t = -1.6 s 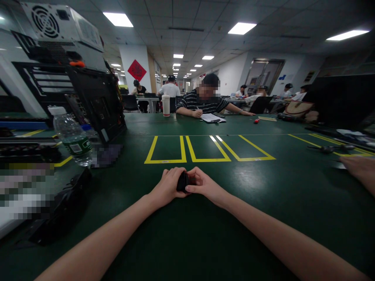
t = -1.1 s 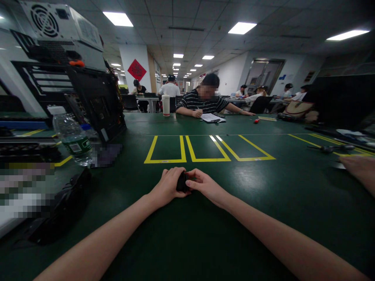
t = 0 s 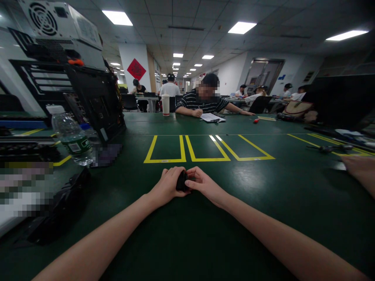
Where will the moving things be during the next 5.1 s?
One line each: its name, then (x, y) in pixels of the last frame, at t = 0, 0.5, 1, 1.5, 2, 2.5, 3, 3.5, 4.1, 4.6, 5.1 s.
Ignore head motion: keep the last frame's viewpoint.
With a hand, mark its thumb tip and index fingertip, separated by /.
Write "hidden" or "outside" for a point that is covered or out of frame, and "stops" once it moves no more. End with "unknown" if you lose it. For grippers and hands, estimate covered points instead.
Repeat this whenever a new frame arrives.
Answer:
right hand: (188, 183)/(187, 175) (189, 181)/(187, 176) (188, 183)/(187, 176) (188, 183)/(186, 177) (187, 182)/(186, 175) (187, 186)/(186, 175) (189, 184)/(188, 177) (188, 190)/(188, 176) (188, 188)/(187, 176) (188, 185)/(186, 176) (188, 184)/(186, 174)

